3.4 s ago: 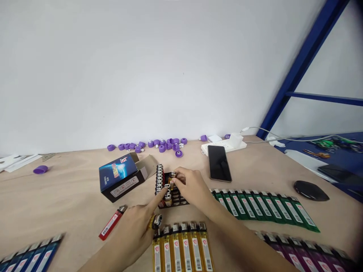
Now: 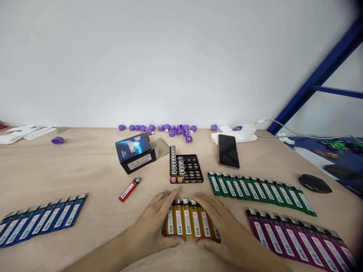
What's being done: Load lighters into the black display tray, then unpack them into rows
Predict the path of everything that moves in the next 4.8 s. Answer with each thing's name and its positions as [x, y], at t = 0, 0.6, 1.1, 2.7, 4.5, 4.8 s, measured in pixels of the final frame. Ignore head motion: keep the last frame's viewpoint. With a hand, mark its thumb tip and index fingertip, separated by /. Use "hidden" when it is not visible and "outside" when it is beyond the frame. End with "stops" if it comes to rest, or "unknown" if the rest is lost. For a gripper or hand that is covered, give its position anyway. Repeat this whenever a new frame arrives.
yellow lighter: [214, 225] [209, 191] [205, 163] hidden hidden hidden
yellow lighter: [205, 221] [200, 192] [195, 167] hidden hidden hidden
yellow lighter: [196, 220] hidden hidden hidden hidden [205, 144]
yellow lighter: [187, 219] hidden hidden hidden hidden [171, 179]
left hand: [179, 240]/[178, 190] [198, 233]/[205, 206] [189, 182]/[189, 157] [183, 170]/[184, 159] unknown
right hand: [201, 241]/[191, 198] [201, 223]/[201, 210] [197, 163]/[197, 164] unknown

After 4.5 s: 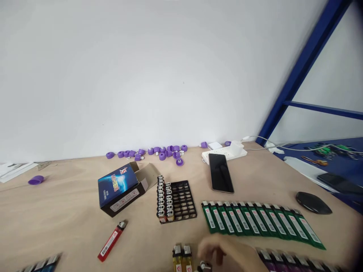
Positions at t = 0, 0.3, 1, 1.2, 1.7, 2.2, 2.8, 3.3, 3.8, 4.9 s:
yellow lighter: hidden [189, 181] [169, 179] [169, 181] [169, 183] hidden hidden hidden hidden hidden
yellow lighter: hidden [155, 228] [162, 206] [162, 207] [160, 202] [156, 193] [167, 178] [168, 181] hidden hidden
yellow lighter: [188, 259] [188, 259] [188, 259] [188, 259] [188, 259] [188, 259] [188, 259] [188, 259] outside [169, 176]

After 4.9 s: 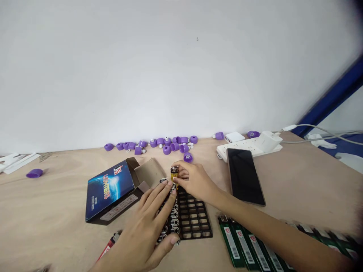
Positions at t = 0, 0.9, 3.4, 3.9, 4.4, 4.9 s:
yellow lighter: [175, 176] [171, 185] hidden hidden hidden hidden
left hand: [176, 234]/[178, 193] [176, 236]/[178, 195] outside outside outside outside
right hand: [174, 178]/[168, 169] [178, 183]/[167, 181] unknown

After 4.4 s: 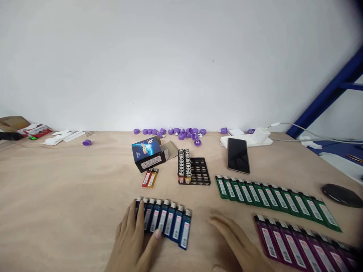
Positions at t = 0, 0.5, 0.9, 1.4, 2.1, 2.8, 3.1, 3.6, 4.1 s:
blue lighter: [185, 230] [228, 242] [214, 215] [204, 163] [194, 174] [195, 178] stops
blue lighter: [177, 225] [216, 235] [200, 207] [189, 167] [182, 156] [201, 159] [198, 170] stops
blue lighter: [169, 221] [206, 229] stops
blue lighter: [162, 218] [197, 227] stops
blue lighter: [155, 216] [189, 221] stops
blue lighter: [148, 215] [181, 219] stops
blue lighter: [142, 210] [174, 213] stops
blue lighter: [137, 206] [167, 211] stops
left hand: [150, 227]/[142, 200] [152, 222]/[159, 205] [218, 193]/[220, 197] [197, 162]/[199, 170] [190, 155]/[190, 160] [194, 167]/[185, 162] [194, 170]/[186, 164] [193, 170]/[186, 164] [191, 170]/[194, 167]

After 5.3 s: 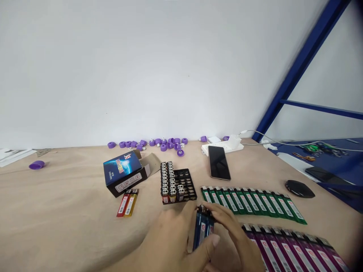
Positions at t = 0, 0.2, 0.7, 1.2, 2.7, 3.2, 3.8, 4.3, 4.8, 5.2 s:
blue lighter: [209, 228] [211, 231] [215, 227] [182, 176] hidden hidden hidden hidden hidden hidden
blue lighter: [200, 228] [202, 227] [202, 225] [170, 183] [184, 171] [179, 177] [178, 178] [178, 177] hidden hidden
blue lighter: [170, 248] [170, 248] [170, 248] [170, 248] [170, 248] [170, 248] [170, 248] [170, 248] [173, 244] [175, 241]
left hand: [211, 233]/[206, 220] [212, 242]/[208, 237] [211, 230]/[202, 239] [176, 184]/[171, 194] [182, 191]/[180, 181] [178, 191]/[177, 185] [176, 192]/[178, 186] [176, 192]/[178, 183] [167, 245]/[173, 232] [178, 243]/[180, 235]
right hand: [203, 253]/[213, 214] [204, 259]/[217, 220] [222, 217]/[216, 223] [185, 170]/[183, 173] [187, 165]/[186, 165] [184, 175]/[179, 177] [182, 177]/[176, 180] [184, 180]/[178, 178] [194, 166]/[185, 165] [197, 162]/[189, 159]

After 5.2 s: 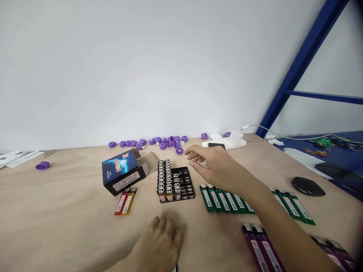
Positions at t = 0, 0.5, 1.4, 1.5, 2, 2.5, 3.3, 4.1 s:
blue lighter: [177, 239] [180, 238] [190, 167] [189, 169] [184, 171] [187, 168] [177, 170] [180, 169]
blue lighter: [169, 237] [171, 236] [183, 167] [182, 169] [177, 173] [177, 175] hidden hidden
left hand: [174, 242]/[177, 233] [169, 236]/[185, 209] [175, 199]/[179, 174] [175, 200]/[180, 177] [175, 194]/[182, 180] [177, 194]/[181, 173] [175, 193]/[180, 176] [175, 190]/[181, 176]
right hand: [191, 159]/[184, 156] [189, 165]/[184, 163] [185, 163]/[189, 165] [183, 167]/[187, 168] [179, 174]/[176, 173] [183, 172]/[179, 171] [181, 172]/[175, 173] [177, 170]/[179, 170]

